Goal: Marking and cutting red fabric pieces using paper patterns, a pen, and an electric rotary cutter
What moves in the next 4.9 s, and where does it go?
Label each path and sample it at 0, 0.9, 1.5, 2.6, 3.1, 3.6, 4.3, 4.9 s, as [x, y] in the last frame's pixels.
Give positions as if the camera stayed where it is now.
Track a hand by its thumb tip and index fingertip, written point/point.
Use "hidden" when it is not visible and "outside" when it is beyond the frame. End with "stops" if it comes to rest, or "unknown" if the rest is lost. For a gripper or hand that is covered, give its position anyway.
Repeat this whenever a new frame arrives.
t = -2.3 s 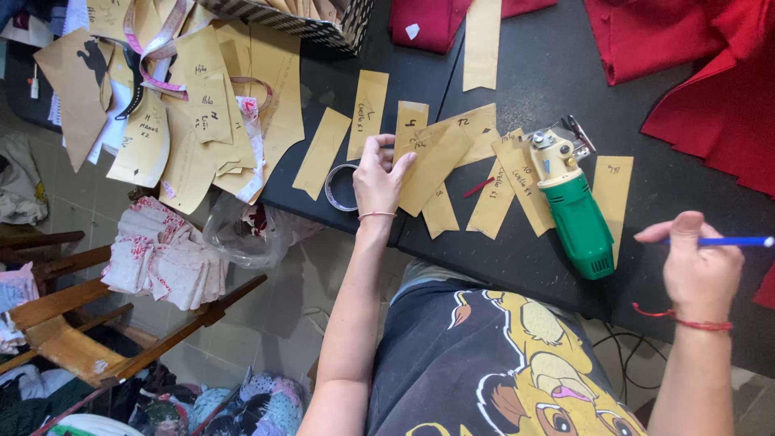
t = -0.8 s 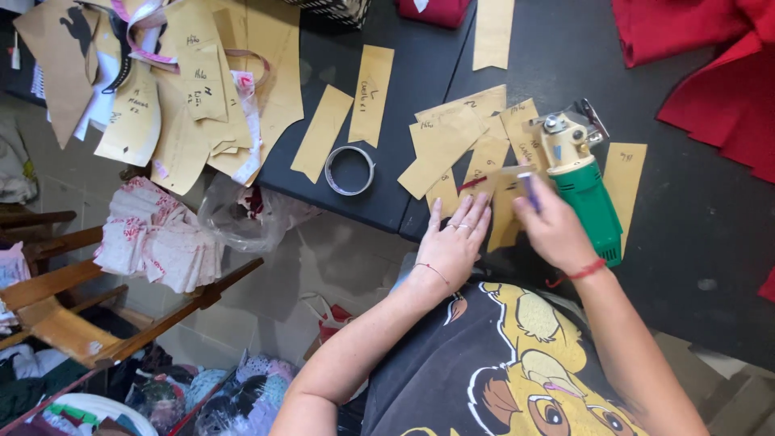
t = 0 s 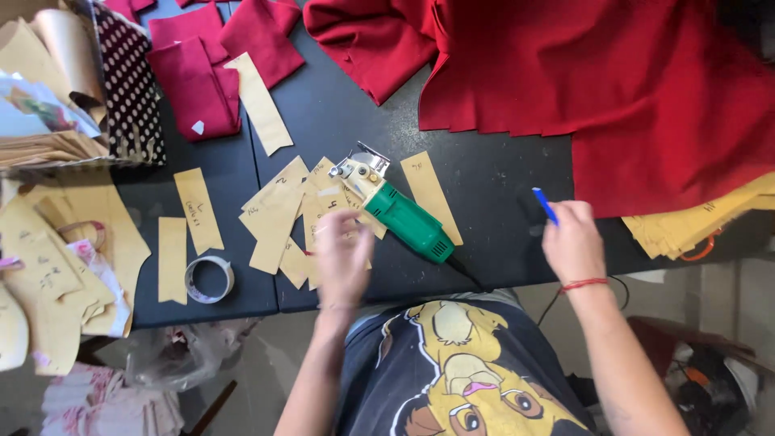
blue pen: [546, 207] [623, 224] [641, 215] [507, 217] [539, 214] [527, 192] [521, 188] [540, 144]
large red fabric: [605, 85] [661, 75] [574, 99] [576, 120] stops
paper pattern strip marked 6: [316, 203] [316, 203] [316, 203] [319, 223] [480, 212] [495, 185] [494, 176] [497, 177]
left hand: [370, 228]/[361, 215] outside [537, 166]/[551, 145] [334, 236]/[303, 227] [471, 216]/[460, 203] [452, 199]/[472, 179] [475, 216]/[484, 190] [491, 226]/[495, 161]
right hand: [551, 222]/[550, 208] [615, 211]/[610, 199] [616, 193]/[587, 206] [483, 216]/[500, 179] [503, 212]/[512, 183] [500, 184]/[518, 167] [495, 180]/[508, 166] [507, 141]/[512, 132]

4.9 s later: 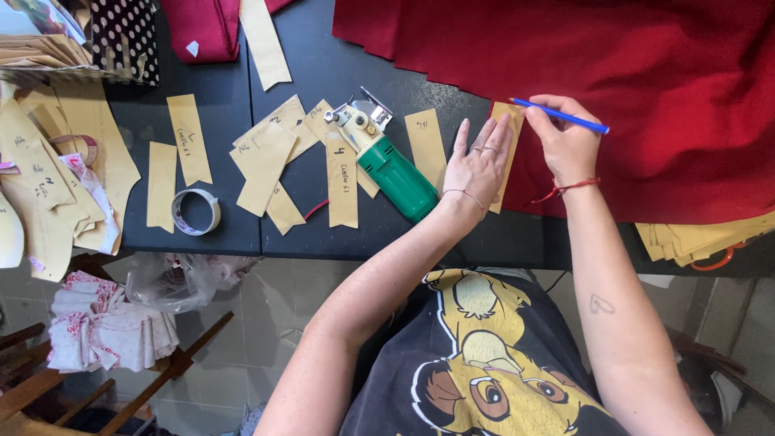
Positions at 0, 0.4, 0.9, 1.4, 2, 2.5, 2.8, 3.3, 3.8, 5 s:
blue pen: [561, 115] [549, 108] [568, 114] [526, 169] [545, 224] [586, 198] [594, 184] [569, 158] [570, 158] [589, 152]
paper pattern strip marked 4: [341, 179] [341, 179] [341, 179] [341, 179] [335, 175] [350, 168] [545, 177] [528, 162] stops
left hand: [492, 201]/[509, 130] [492, 203]/[509, 131] [489, 192]/[507, 125] [491, 201]/[513, 117] [376, 174]/[390, 169] [357, 176]/[346, 176] [546, 206]/[525, 169] [492, 168]/[509, 155] [510, 197]/[528, 151] [523, 157]/[539, 136]
right hand: [525, 107]/[533, 97] [516, 104]/[519, 94] [535, 108]/[534, 101] [521, 151]/[519, 140] [530, 208]/[537, 185] [545, 183]/[562, 164] [551, 176]/[575, 165] [536, 159]/[558, 139] [536, 161]/[558, 135] [581, 137]/[578, 125]

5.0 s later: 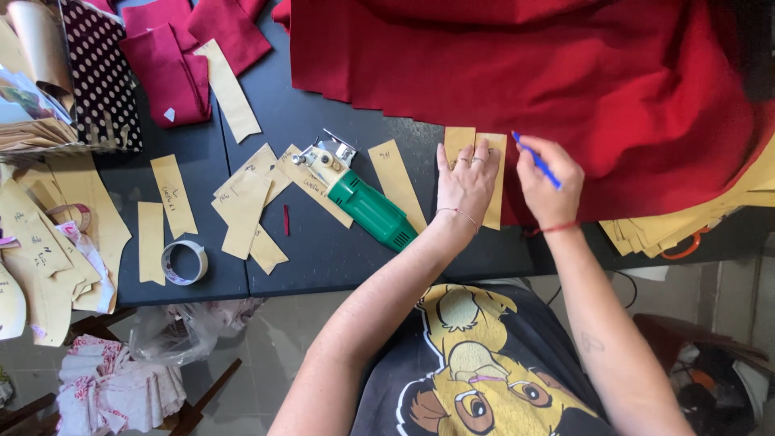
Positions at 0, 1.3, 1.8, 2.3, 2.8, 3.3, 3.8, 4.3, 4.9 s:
blue pen: [538, 161] [581, 178] stops
green electric rotary cutter: [357, 197] [357, 197] [357, 197] [357, 197] [357, 197] [373, 194] [488, 292] [489, 275] [482, 221]
paper pattern strip marked 6: [459, 148] [460, 208] [455, 219] [699, 245] [666, 226] hidden hidden hidden hidden
paper pattern strip marked 4: [493, 179] [492, 183] [488, 214] [719, 236] [689, 217] stops
left hand: [483, 173]/[495, 152] [485, 170]/[478, 141] [441, 185]/[449, 174] [425, 201]/[427, 184] [327, 198]/[323, 187] [301, 235]/[301, 233] [455, 214]/[446, 171] stops
right hand: [526, 149]/[521, 139] [495, 211]/[519, 197] [477, 233]/[492, 230] [683, 257]/[706, 238] [458, 197]/[461, 187] [366, 227]/[388, 194] [454, 298]/[494, 288] [452, 274]/[500, 270] [437, 224]/[478, 221]

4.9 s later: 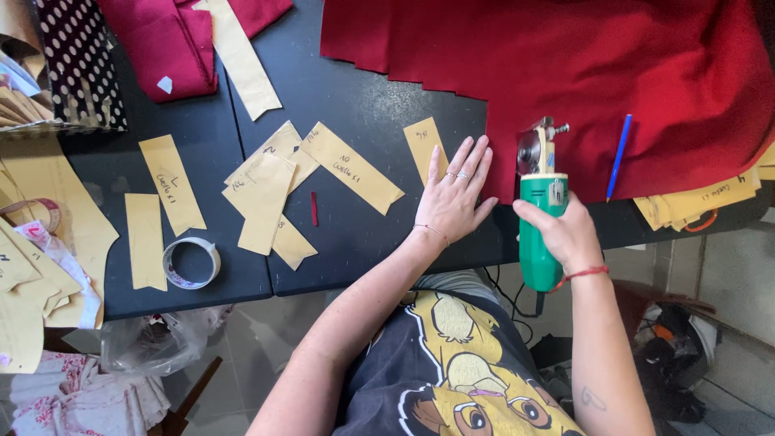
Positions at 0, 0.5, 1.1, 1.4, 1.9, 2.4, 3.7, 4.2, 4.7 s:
green electric rotary cutter: [542, 203] [547, 150] [573, 280] [570, 266] [572, 239] [577, 182] [592, 100] [587, 98] [574, 92]
left hand: [498, 198]/[493, 149] [496, 198]/[495, 149] [509, 214]/[530, 197] [518, 220]/[537, 199] [519, 221]/[535, 201] [521, 221]/[535, 202] [531, 217]/[537, 200] [526, 222]/[538, 214] [522, 221]/[533, 211]
right hand: [501, 208]/[532, 203] [515, 159]/[542, 151] [545, 287]/[577, 277] [544, 270]/[573, 262] [547, 242]/[577, 235] [549, 185]/[575, 183] [631, 126]/[611, 93] [620, 125]/[609, 93] [603, 119]/[596, 87]

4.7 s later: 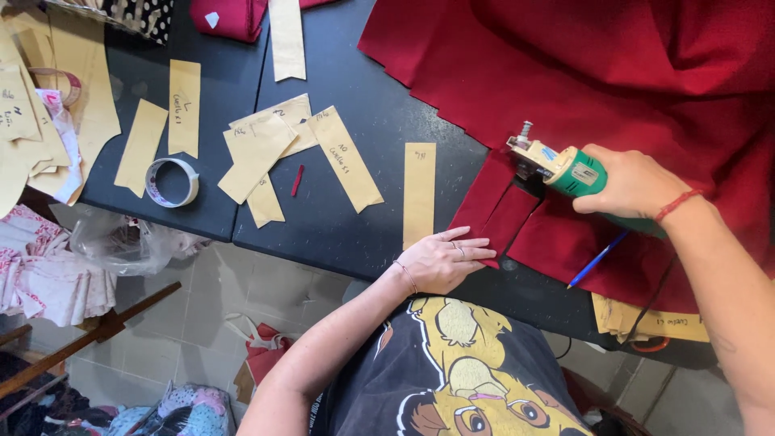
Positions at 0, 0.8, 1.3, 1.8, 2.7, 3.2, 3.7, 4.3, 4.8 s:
green electric rotary cutter: [576, 174] [582, 191] [571, 215] [571, 215] [571, 215] [571, 215] [565, 200] [498, 231] [479, 247]
plain paper pattern strip: [257, 160] [257, 160] [257, 160] [257, 160] [257, 160] [257, 160] [257, 160] [257, 160] [264, 146]
cut red fabric strip: [483, 194] [483, 195] [484, 200] [323, 42] outside outside hidden hidden hidden
cut red fabric strip: [510, 218] [508, 227] [503, 238] [452, 239] outside outside hidden hidden hidden
left hand: [471, 269]/[487, 266] [470, 271]/[471, 275] [465, 237]/[457, 233] [315, 10]/[328, 9] [173, 63]/[183, 49] [211, 109]/[188, 113] [331, 240]/[311, 234] [324, 259]/[309, 256] [269, 182]/[234, 151]
right hand: [578, 208]/[586, 177] [552, 220]/[613, 203] [493, 259]/[506, 243] [475, 236]/[487, 206] outside [328, 146]/[317, 134] [530, 226]/[580, 205] [467, 254]/[509, 244] [404, 210]/[440, 199]

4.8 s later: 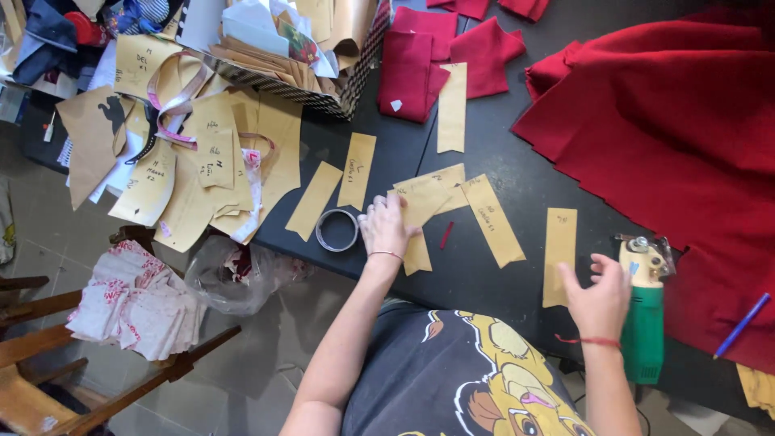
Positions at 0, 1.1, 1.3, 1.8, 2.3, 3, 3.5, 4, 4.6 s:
paper pattern strip marked 16: [559, 256] [490, 218] [478, 226] [506, 216] [520, 190] [507, 221] [506, 217] [495, 232] [416, 202]
paper pattern strip marked T2: [436, 185] [436, 185] [436, 185] [444, 189] [480, 203] [477, 213] [476, 211] [464, 226] [386, 195]
plain paper pattern strip: [421, 203] [406, 217] [413, 215] hidden hidden hidden hidden hidden hidden
folded crimson fabric piece with white label: [406, 75] [406, 75] [406, 75] [406, 75] [406, 75] [409, 77] [414, 139] [392, 107] [392, 107]
left hand: [420, 234]/[400, 206] [422, 245]/[382, 191] [426, 237]/[386, 190] [432, 214]/[414, 176] [477, 218]/[471, 210] [405, 102]/[385, 101] [410, 121]/[399, 130] [389, 170]/[366, 140] [360, 186]/[336, 163]
right hand: [562, 266]/[593, 259] [478, 225]/[500, 204] [462, 229]/[463, 216] [519, 214]/[507, 191] [498, 208]/[505, 194] [508, 215]/[518, 200] [506, 212]/[516, 195] [494, 223]/[505, 203] [413, 197]/[431, 173]

